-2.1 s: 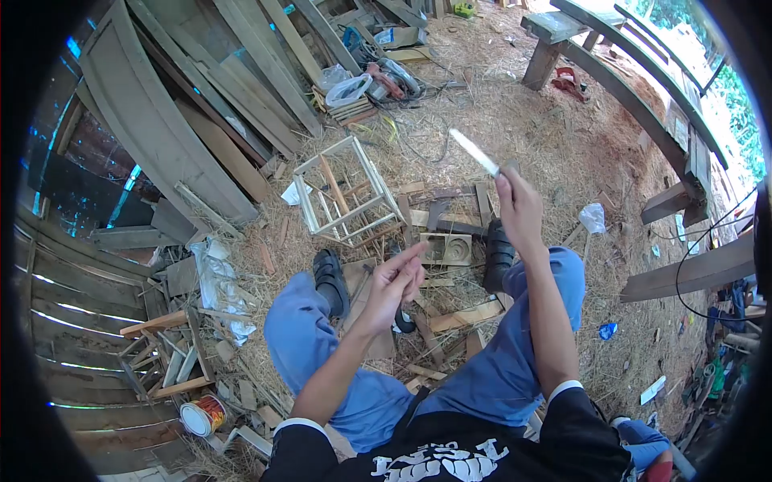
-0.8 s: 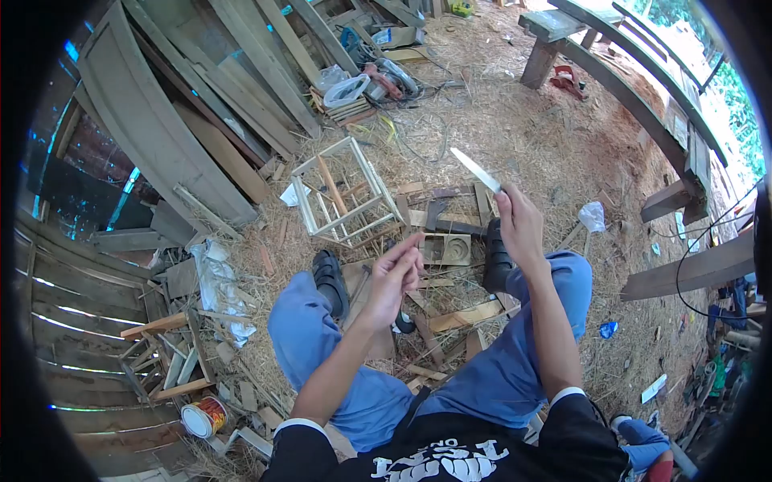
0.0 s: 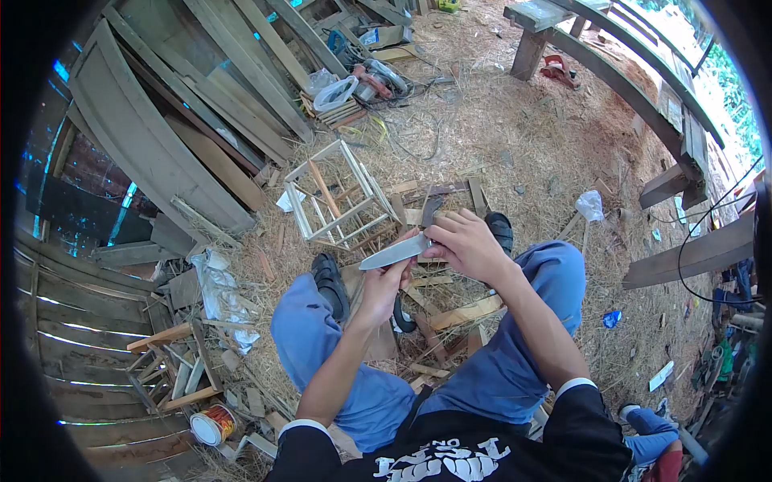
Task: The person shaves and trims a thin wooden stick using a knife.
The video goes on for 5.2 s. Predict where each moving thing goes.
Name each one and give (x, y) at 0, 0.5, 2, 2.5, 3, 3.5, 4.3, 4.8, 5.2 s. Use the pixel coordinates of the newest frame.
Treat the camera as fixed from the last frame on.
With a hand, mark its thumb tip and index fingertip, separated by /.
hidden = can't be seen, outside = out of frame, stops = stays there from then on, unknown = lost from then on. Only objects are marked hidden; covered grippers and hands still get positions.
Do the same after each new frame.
knife with silver blade and dark handle: (413, 247) (434, 217) (437, 199) (400, 249) (422, 225) (433, 217) (409, 249) (438, 220) (402, 245)
thin wooden stick: (405, 263) (402, 251) (412, 256) (394, 267) (398, 253) (400, 253) (401, 264) (392, 246) (396, 261)
left hand: (410, 252)/(411, 231) (403, 242)/(410, 224) (414, 261)/(421, 239) (400, 257)/(401, 233) (405, 254)/(416, 250) (401, 255)/(408, 238) (406, 255)/(412, 232) (393, 250)/(398, 230) (403, 247)/(405, 228)
right hand: (427, 257)/(432, 237) (444, 228)/(454, 212) (451, 210)/(459, 199) (415, 262)/(419, 242) (440, 227)/(444, 213) (447, 226)/(453, 218) (424, 254)/(431, 236) (450, 231)/(459, 223) (418, 254)/(422, 236)

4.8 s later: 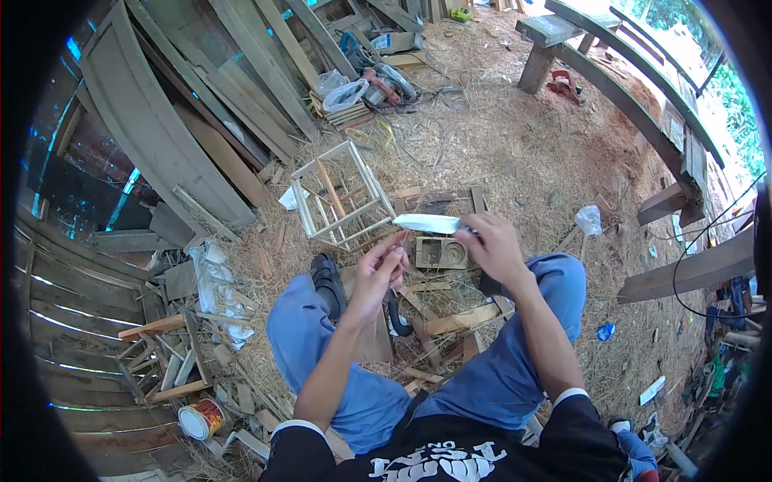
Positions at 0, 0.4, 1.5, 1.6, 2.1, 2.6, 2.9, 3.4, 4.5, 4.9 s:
knife with silver blade and dark handle: (446, 224) (410, 246) (473, 200) (462, 204) (408, 240) (412, 241) (411, 238) (452, 204) (476, 196) (427, 221)
thin wooden stick: (399, 247) (402, 262) (401, 252) (400, 250) (402, 257) (403, 259) (402, 256) (398, 261) (403, 262) (404, 253)
left hand: (400, 250)/(405, 232) (410, 249)/(413, 230) (401, 247)/(410, 230) (402, 244)/(409, 227) (409, 246)/(411, 226) (407, 251)/(410, 260) (405, 247)/(414, 252) (396, 258)/(406, 244) (405, 262)/(414, 243) (411, 249)/(413, 238)
right hand: (457, 235)/(466, 228) (425, 256)/(430, 239) (482, 212)/(490, 205) (471, 216)/(480, 207) (422, 254)/(423, 230) (427, 255)/(438, 232) (425, 246)/(438, 226) (455, 219)/(470, 206) (480, 209)/(492, 201) (438, 233)/(448, 222)

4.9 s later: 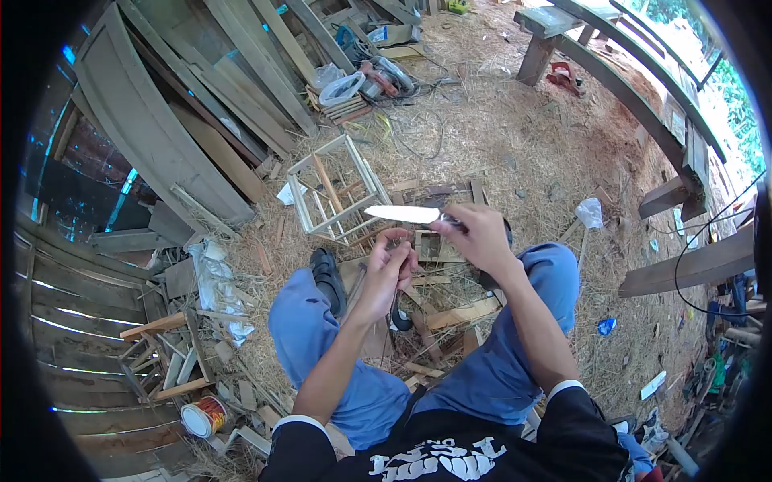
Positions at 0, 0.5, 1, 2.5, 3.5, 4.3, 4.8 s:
knife with silver blade and dark handle: (423, 216) (415, 245) (490, 172) (440, 216) (409, 249) (450, 200) (409, 231)
thin wooden stick: (401, 248) (403, 263) (400, 252) (397, 251) (396, 267) (395, 247) (401, 250)
right hand: (434, 228)/(445, 217) (429, 257)/(436, 235) (497, 185)/(507, 186) (454, 225)/(455, 213) (426, 259)/(428, 237) (461, 211)/(465, 202) (423, 241)/(426, 229)

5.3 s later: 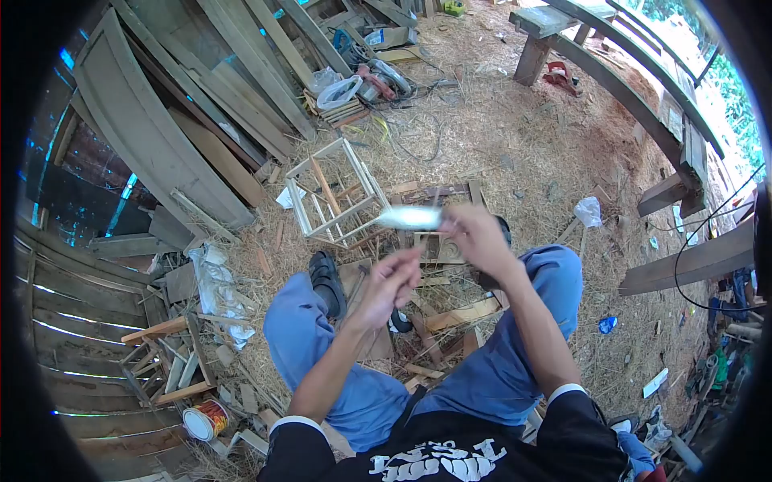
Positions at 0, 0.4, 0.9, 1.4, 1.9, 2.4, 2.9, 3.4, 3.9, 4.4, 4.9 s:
knife with silver blade and dark handle: (429, 218) (443, 210) (402, 234) (443, 206) (485, 163) (478, 163) (483, 165) (440, 215) (415, 248) (489, 161) (405, 243)
thin wooden stick: (413, 260) (378, 243) (391, 252) (398, 245) (410, 251) (406, 248) (403, 247) (404, 247) (403, 265) (419, 264) (392, 259)
left hand: (413, 264)/(422, 248) (377, 238)/(380, 220) (393, 242)/(398, 223) (397, 245)/(403, 228) (407, 254)/(418, 239) (405, 248)/(414, 233) (404, 247)/(411, 233) (405, 245)/(411, 228) (406, 256)/(414, 234) (418, 269)/(431, 246) (397, 247)/(400, 222)
right hand: (445, 224)/(448, 215) (459, 216)/(459, 213) (418, 240)/(417, 227) (455, 214)/(459, 208) (486, 181)/(486, 181) (483, 179)/(484, 175) (488, 187)/(492, 185) (453, 222)/(459, 216) (426, 258)/(432, 240) (496, 176)/(498, 174) (417, 252)/(424, 237)

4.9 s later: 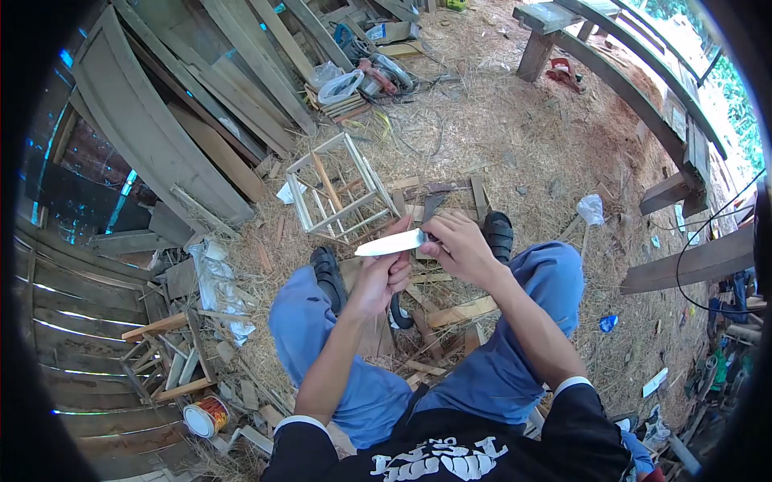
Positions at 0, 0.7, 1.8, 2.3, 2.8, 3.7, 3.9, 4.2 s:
knife with silver blade and dark handle: (408, 240) (422, 241) (415, 240) (478, 172) (407, 236) (434, 227) (499, 159) (470, 182)
left hand: (400, 245)/(403, 218) (409, 247)/(417, 223) (407, 247)/(413, 226) (406, 255)/(413, 231) (401, 244)/(405, 221) (403, 246)/(412, 221) (404, 255)/(416, 231) (392, 246)/(398, 222)
right hand: (420, 249)/(427, 234) (434, 250)/(443, 231) (426, 249)/(431, 232) (484, 182)/(487, 183) (414, 249)/(424, 229) (444, 229)/(458, 214) (499, 176)/(506, 175) (475, 190)/(482, 187)

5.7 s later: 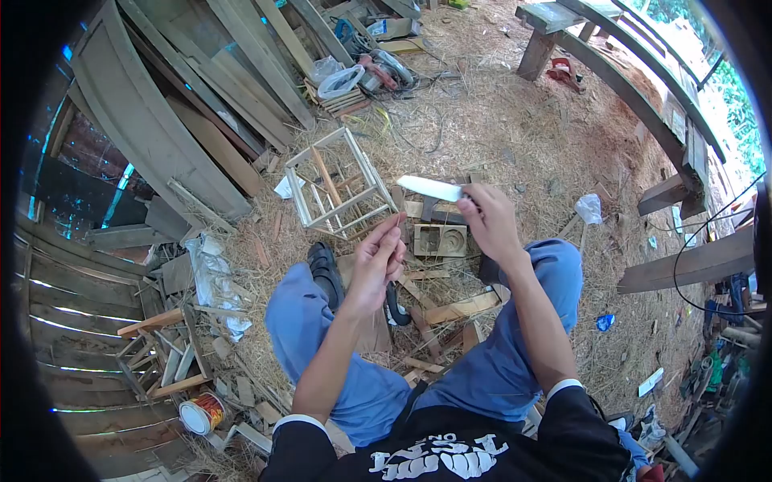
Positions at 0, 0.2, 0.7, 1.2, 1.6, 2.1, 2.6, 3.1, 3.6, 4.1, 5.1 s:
knife with silver blade and dark handle: (449, 193) (422, 210) (411, 224) (411, 230) (419, 238) (428, 225) (468, 188) (418, 231) (428, 231) (475, 182) (418, 228)
thin wooden stick: (394, 233) (401, 236) (401, 247) (401, 250) (406, 257) (409, 249) (399, 242) (405, 250) (406, 253) (403, 249) (404, 247)
left hand: (397, 232)/(404, 215) (404, 232)/(412, 220) (404, 239)/(411, 235) (405, 243)/(409, 225) (412, 251)/(416, 227) (413, 242)/(418, 222) (402, 242)/(404, 221) (410, 243)/(413, 223) (412, 248)/(418, 225) (405, 250)/(410, 228) (406, 244)/(413, 237)
right hand: (459, 201)/(466, 195) (433, 220)/(443, 211) (422, 235)/(435, 221) (422, 245)/(432, 224) (429, 249)/(441, 225) (444, 223)/(454, 210) (474, 200)/(482, 194) (429, 245)/(439, 223) (439, 241)/(451, 222) (482, 194)/(487, 192) (432, 238)/(440, 219)

